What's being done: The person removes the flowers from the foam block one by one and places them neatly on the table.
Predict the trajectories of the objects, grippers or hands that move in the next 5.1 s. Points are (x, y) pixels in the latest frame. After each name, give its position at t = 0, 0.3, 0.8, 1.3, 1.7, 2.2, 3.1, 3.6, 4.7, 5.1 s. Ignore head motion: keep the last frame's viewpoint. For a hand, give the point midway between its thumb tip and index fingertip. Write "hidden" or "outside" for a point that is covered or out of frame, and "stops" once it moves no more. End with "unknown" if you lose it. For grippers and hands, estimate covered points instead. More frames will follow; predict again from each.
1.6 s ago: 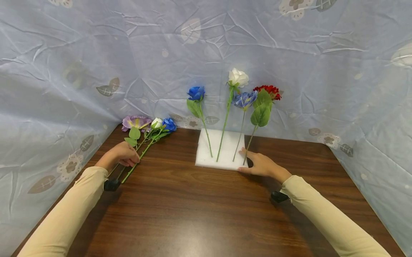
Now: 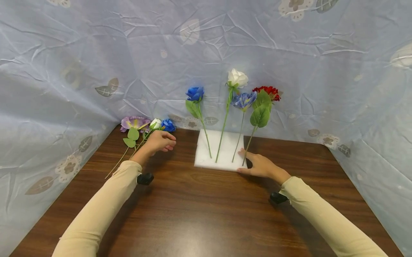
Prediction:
short-stemmed blue rose: (201, 117) (201, 117) (201, 117) (201, 118) (201, 118) (204, 117) (207, 113) (203, 109) (177, 109) (168, 116)
left hand: (175, 142) (193, 142) (206, 146) (209, 147) (210, 146) (211, 146) (211, 141) (204, 138) (175, 140) (163, 147)

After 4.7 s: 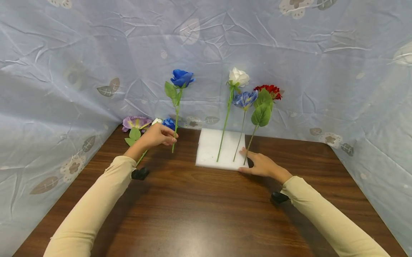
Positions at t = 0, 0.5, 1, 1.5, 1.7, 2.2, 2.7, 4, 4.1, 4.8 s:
short-stemmed blue rose: (178, 109) (170, 116) (168, 126) (168, 134) (167, 137) (166, 143) stops
left hand: (177, 139) (165, 146) (159, 154) (156, 160) (155, 162) (153, 164) stops

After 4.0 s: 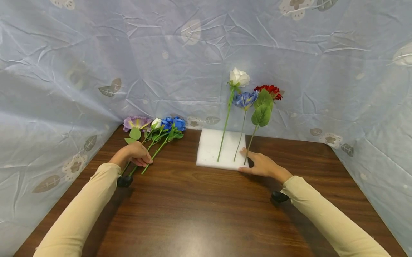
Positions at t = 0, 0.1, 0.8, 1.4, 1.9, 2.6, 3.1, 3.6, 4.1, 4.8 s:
left hand: (152, 162) (152, 162) (152, 161) (159, 151) (188, 143) (219, 144) stops

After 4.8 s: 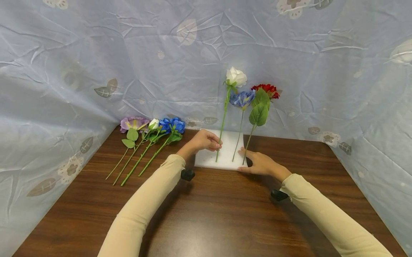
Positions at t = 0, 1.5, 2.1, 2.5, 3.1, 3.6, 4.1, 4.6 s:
large white rose: (225, 112) (217, 108) (207, 108) (199, 112) (190, 119) (187, 128) (183, 137) (178, 144)
left hand: (220, 145) (210, 142) (197, 142) (187, 145) (178, 151) (174, 157) (170, 162) (166, 166)

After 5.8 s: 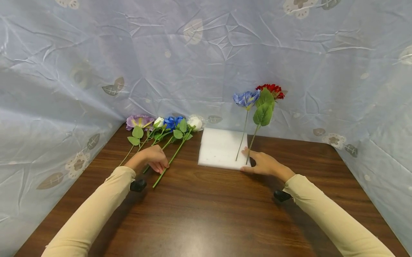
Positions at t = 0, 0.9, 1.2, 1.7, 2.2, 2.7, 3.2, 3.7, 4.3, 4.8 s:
left hand: (167, 167) (162, 164) (162, 164) (162, 164) (169, 155) (199, 149) (227, 148) (238, 149) stops

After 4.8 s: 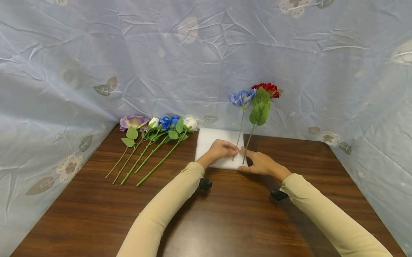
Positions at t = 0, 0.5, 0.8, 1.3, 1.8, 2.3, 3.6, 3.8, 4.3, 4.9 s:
light blue peony: (242, 117) (242, 117) (242, 116) (242, 114) (233, 109) (213, 107) (182, 132) (181, 134) (180, 140) (179, 142)
left hand: (237, 151) (237, 151) (237, 149) (236, 147) (228, 145) (208, 143) (170, 158) (168, 160) (167, 164) (163, 165)

